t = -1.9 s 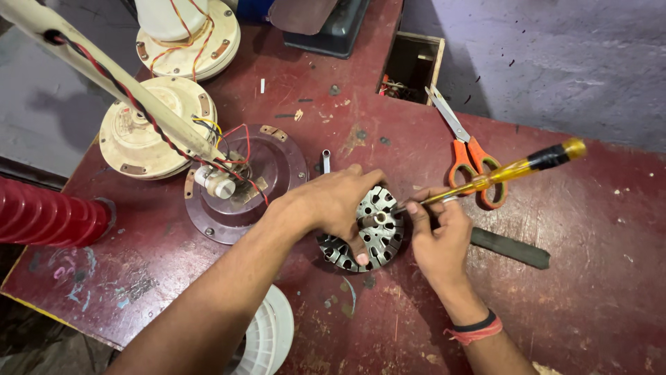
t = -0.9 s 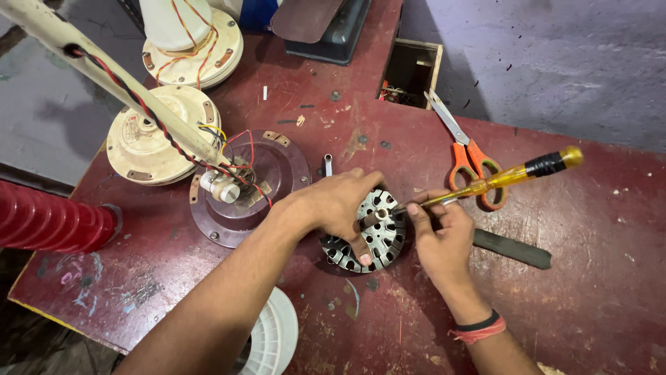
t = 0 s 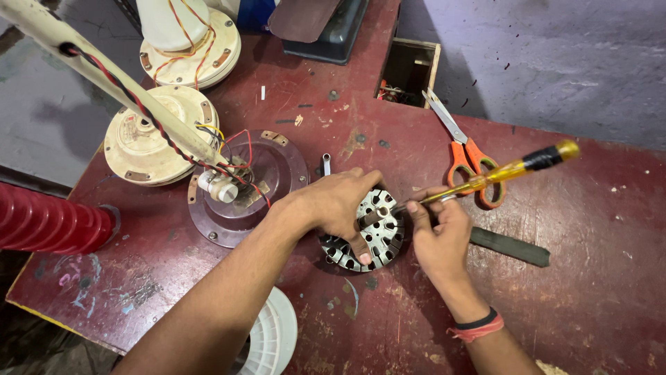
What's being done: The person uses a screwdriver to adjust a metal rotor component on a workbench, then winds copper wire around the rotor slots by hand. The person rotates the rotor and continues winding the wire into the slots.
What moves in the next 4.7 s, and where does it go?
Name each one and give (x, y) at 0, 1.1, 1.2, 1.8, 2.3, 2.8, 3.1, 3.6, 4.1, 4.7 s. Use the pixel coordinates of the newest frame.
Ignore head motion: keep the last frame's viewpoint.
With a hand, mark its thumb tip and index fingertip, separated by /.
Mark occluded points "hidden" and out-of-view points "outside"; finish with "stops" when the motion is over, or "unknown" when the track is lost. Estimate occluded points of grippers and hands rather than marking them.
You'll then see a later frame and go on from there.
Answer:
yellow-handled screwdriver: (490, 178) (501, 170) (528, 180) (533, 171) (511, 167) (508, 168) (511, 166) (525, 172) (515, 166) (517, 167)
slotted metal rotor with shaft: (365, 231) (382, 222) (383, 221) (391, 212) (389, 217) (390, 222) (393, 220) (396, 220) stops
left hand: (359, 264)/(370, 190) (378, 253)/(390, 178) (378, 251)/(392, 179) (395, 240)/(400, 171) (391, 246)/(409, 176) (389, 250)/(410, 186) (394, 248)/(414, 183) (397, 247)/(418, 181) stops
right hand: (412, 204)/(415, 196) (424, 200)/(429, 191) (447, 189)/(451, 186) (456, 182)/(461, 181) (434, 188)/(438, 182) (432, 193)/(436, 186) (435, 191)/(439, 185) stops

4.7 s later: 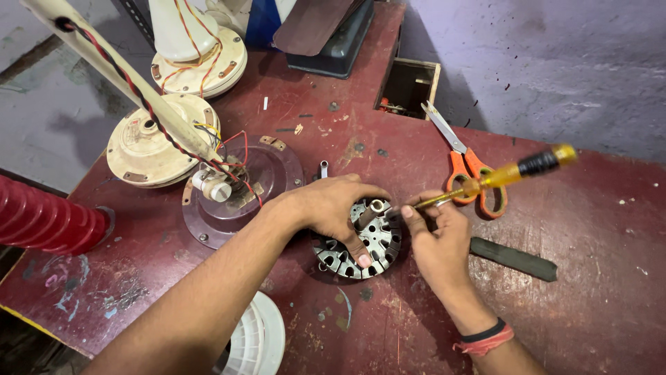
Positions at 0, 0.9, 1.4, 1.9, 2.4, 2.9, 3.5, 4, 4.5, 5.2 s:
yellow-handled screwdriver: (486, 182) (487, 182) (495, 179) (492, 179) (494, 175) (519, 177) (492, 164) (488, 157) (496, 159) (486, 153)
slotted metal rotor with shaft: (360, 237) (363, 235) (366, 231) (369, 228) (370, 227) (372, 228) (374, 227) stops
left hand: (358, 267)/(385, 197) (361, 263)/(388, 194) (366, 262)/(390, 190) (369, 258)/(392, 190) (369, 256)/(394, 189) (376, 255)/(398, 184) (374, 255)/(401, 187) (375, 254)/(404, 188) stops
right hand: (405, 208)/(408, 202) (408, 205)/(411, 199) (415, 200)/(418, 194) (417, 201)/(420, 194) (416, 199)/(420, 191) (443, 187)/(446, 184) (419, 191)/(426, 185) (414, 191)/(423, 187) (421, 188)/(429, 186) (415, 193)/(422, 190)

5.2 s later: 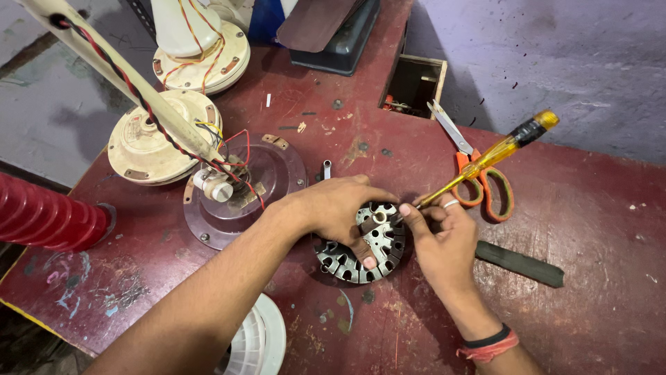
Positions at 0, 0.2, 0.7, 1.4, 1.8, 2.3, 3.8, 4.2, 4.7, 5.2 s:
yellow-handled screwdriver: (480, 167) (481, 168) (485, 168) (486, 174) (491, 178) (518, 178) (481, 268) (507, 268) (498, 273) (519, 228)
slotted metal rotor with shaft: (363, 242) (363, 241) (364, 239) (365, 239) (365, 239) (366, 238) (363, 234) (369, 230) (373, 230) (378, 225)
left hand: (363, 271)/(396, 200) (363, 269)/(394, 200) (365, 269)/(396, 200) (365, 269)/(394, 193) (366, 269)/(395, 193) (366, 266)/(393, 191) (374, 259)/(359, 187) (378, 254)/(377, 185) (382, 252)/(389, 183) (360, 248)/(401, 187)
right hand: (405, 207)/(412, 203) (406, 209)/(413, 204) (411, 208)/(418, 201) (408, 208)/(415, 201) (411, 208)/(418, 201) (456, 195)/(457, 196) (404, 210)/(412, 211) (427, 202)/(436, 204) (421, 210)/(430, 214) (445, 188)/(447, 177)

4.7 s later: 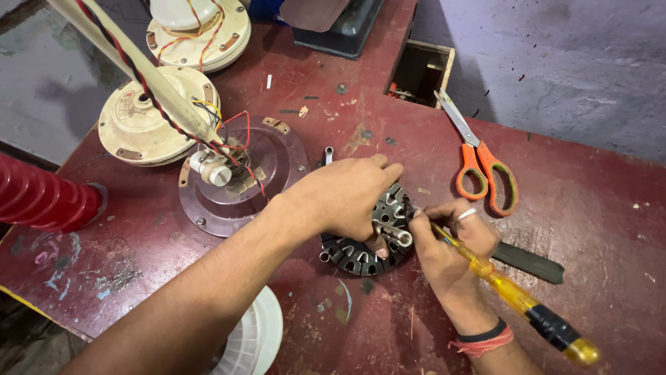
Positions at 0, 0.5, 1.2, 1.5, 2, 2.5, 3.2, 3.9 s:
yellow-handled screwdriver: (496, 281) (521, 235) (583, 263) (599, 241) (586, 209) (573, 207) (583, 176) (606, 130)
slotted metal rotor with shaft: (369, 231) (375, 226) (403, 209) (406, 210) (404, 206) (407, 207) (408, 208) (408, 198)
left hand: (378, 254)/(389, 183) (356, 250)/(401, 188) (403, 216)/(424, 183) (412, 223)/(431, 197) (408, 214)/(426, 189) (409, 213)/(426, 189) (410, 216)/(427, 192) (410, 196)/(416, 171)
right hand: (420, 211)/(429, 217) (447, 190)/(449, 178) (487, 211)/(478, 210) (478, 205)/(476, 202) (453, 199)/(455, 205) (455, 195)/(458, 197) (456, 195)/(459, 204) (488, 180)/(481, 189)

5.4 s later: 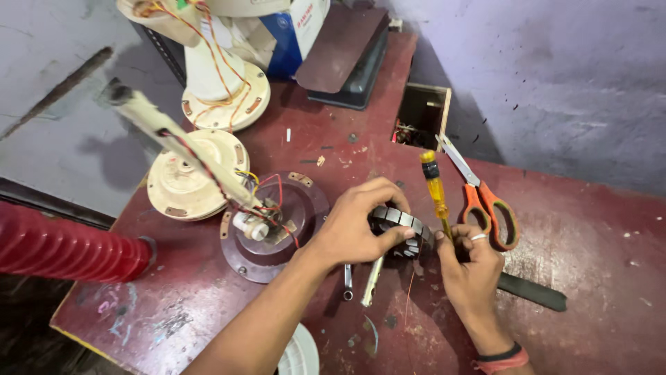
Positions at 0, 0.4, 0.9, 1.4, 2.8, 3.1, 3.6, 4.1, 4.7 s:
yellow-handled screwdriver: (439, 203) (437, 263) (421, 351) outside stops
slotted metal rotor with shaft: (396, 231) (390, 238) (385, 245) (385, 251) (386, 255) (383, 258) (386, 265) (396, 274) (397, 274)
silver ring wrench: (348, 273) (348, 273) (348, 273) (341, 270) (417, 333) (473, 288) (449, 301) (487, 266) (437, 280)
left hand: (407, 235)/(401, 214) (402, 239)/(400, 217) (399, 246)/(399, 224) (394, 261)/(399, 235) (393, 270)/(398, 245) (388, 277)/(399, 248) (390, 284)/(382, 237) (399, 290)/(392, 246) (398, 288)/(392, 245)
right hand: (442, 232)/(447, 233) (455, 291)/(463, 282) (453, 337)/(454, 317) (320, 351)/(309, 317) outside (473, 339)/(452, 335) (450, 325)/(447, 303) (474, 312)/(466, 308) (451, 311)/(446, 271)

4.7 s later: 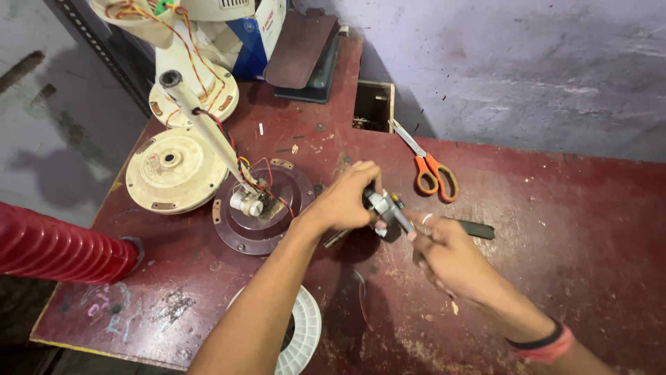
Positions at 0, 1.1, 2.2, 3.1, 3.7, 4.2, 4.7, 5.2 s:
slotted metal rotor with shaft: (381, 214) (384, 210) (374, 192) (381, 190) (370, 189) (380, 211) stops
silver ring wrench: (406, 225) (428, 239) (413, 227) (396, 204) (395, 197) (398, 209) (399, 213) (391, 212)
left hand: (383, 224)/(375, 192) (393, 220)/(369, 194) (376, 214)/(375, 151) (385, 198)/(385, 178) (375, 170)/(378, 161) (389, 195)/(399, 184) (388, 200)/(396, 187) (385, 200)/(393, 187)
right hand: (422, 229)/(414, 207) (425, 247)/(432, 220) (412, 245)/(408, 229) (393, 221)/(402, 193) (389, 213)/(403, 184) (391, 225)/(402, 203) (392, 227)/(400, 214) (390, 227)/(401, 203)

